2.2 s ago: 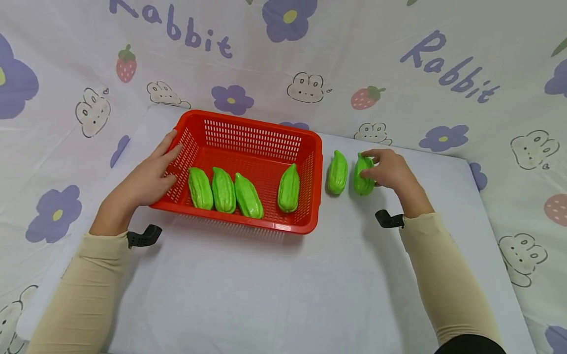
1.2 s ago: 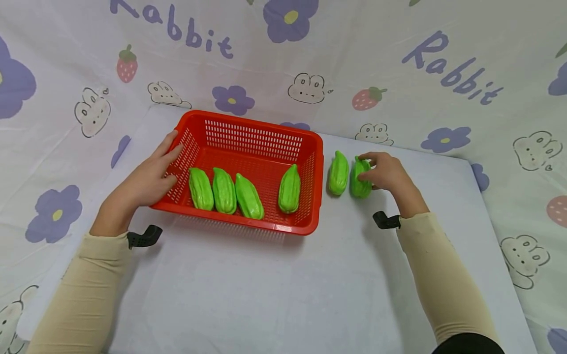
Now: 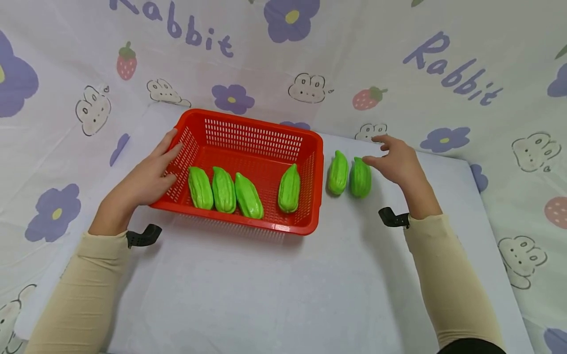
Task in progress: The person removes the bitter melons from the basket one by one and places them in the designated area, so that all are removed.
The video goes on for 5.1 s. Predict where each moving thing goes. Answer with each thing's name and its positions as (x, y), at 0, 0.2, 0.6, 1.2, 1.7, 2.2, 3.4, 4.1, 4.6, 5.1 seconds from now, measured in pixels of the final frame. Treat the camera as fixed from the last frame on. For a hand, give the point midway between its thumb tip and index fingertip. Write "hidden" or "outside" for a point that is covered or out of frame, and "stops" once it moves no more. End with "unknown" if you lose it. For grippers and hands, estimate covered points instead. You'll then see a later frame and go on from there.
right hand: (365, 150) (361, 145) (348, 140) (325, 143) (306, 151) (292, 159) (283, 178) (282, 187) (283, 186) (285, 179)

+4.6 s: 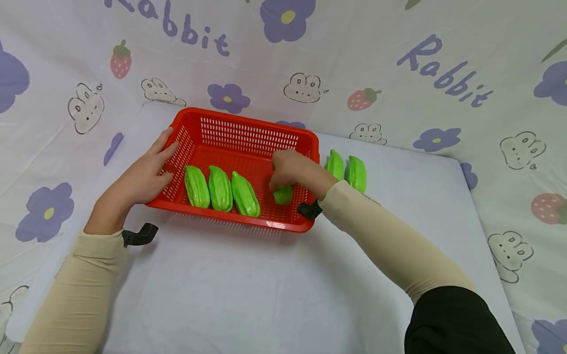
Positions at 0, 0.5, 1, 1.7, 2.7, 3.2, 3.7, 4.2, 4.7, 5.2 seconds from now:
green bitter melon: (283, 184) (283, 177) (284, 171) (291, 165) (307, 156) (320, 153) (334, 153) (351, 154) (367, 154) (376, 155)
right hand: (280, 184) (282, 178) (280, 169) (286, 161) (302, 150) (314, 147) (327, 146) (343, 146) (359, 146) (367, 148)

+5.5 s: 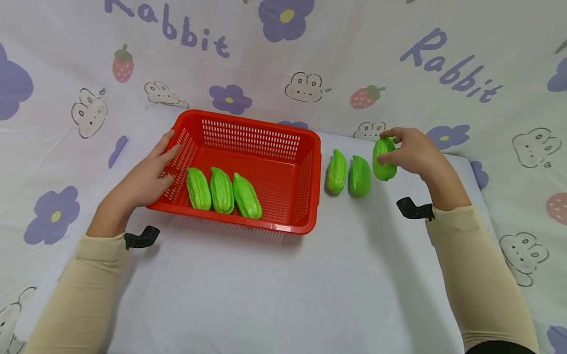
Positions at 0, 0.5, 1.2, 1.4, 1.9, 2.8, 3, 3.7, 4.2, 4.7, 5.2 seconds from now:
green bitter melon: (384, 159) (392, 167) (391, 176) (392, 177) (390, 181) (386, 185) stops
right hand: (376, 150) (383, 157) (384, 163) (384, 165) (382, 170) (379, 174) (377, 175) (377, 173) (385, 164) (382, 151) (368, 145)

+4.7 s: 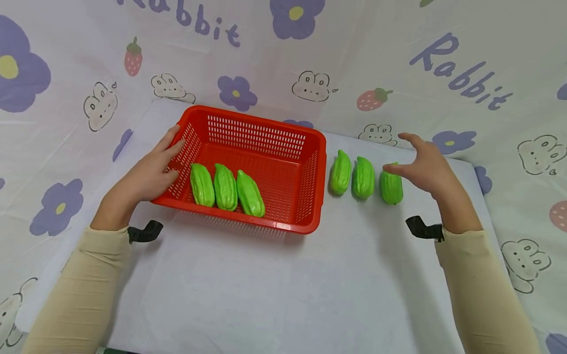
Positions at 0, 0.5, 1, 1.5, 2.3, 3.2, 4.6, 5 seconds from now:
right hand: (388, 153) (374, 147) (359, 144) (334, 144) (295, 152) (277, 153) (258, 164) (253, 170)

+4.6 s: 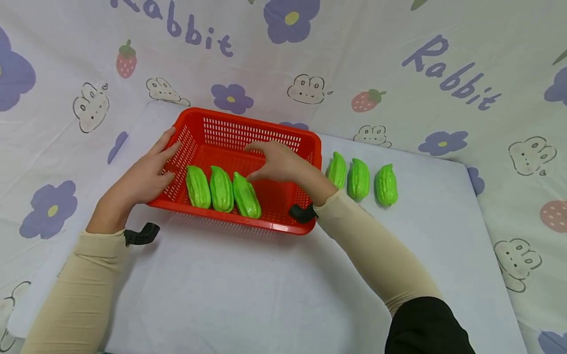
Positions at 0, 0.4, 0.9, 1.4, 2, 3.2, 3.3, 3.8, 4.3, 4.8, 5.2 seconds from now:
green bitter melon: (246, 197) (246, 197) (246, 197) (247, 197) (248, 195) (258, 176) (260, 175) (267, 170) (277, 164) (287, 162) (299, 163)
right hand: (254, 166) (249, 172) (246, 180) (244, 192) (247, 189) (259, 169) (260, 168) (268, 163) (278, 156) (287, 154) (299, 156)

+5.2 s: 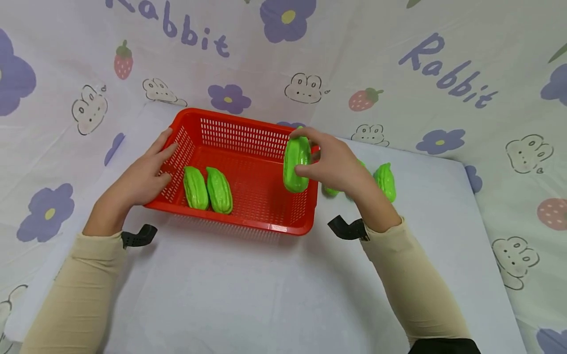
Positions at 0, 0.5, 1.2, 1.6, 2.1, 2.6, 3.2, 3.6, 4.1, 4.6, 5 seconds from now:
green bitter melon: (297, 164) (313, 167) (332, 183) (335, 191) (335, 202) (332, 212) (329, 223) stops
right hand: (296, 157) (313, 157) (330, 172) (332, 180) (332, 189) (329, 200) (327, 208) stops

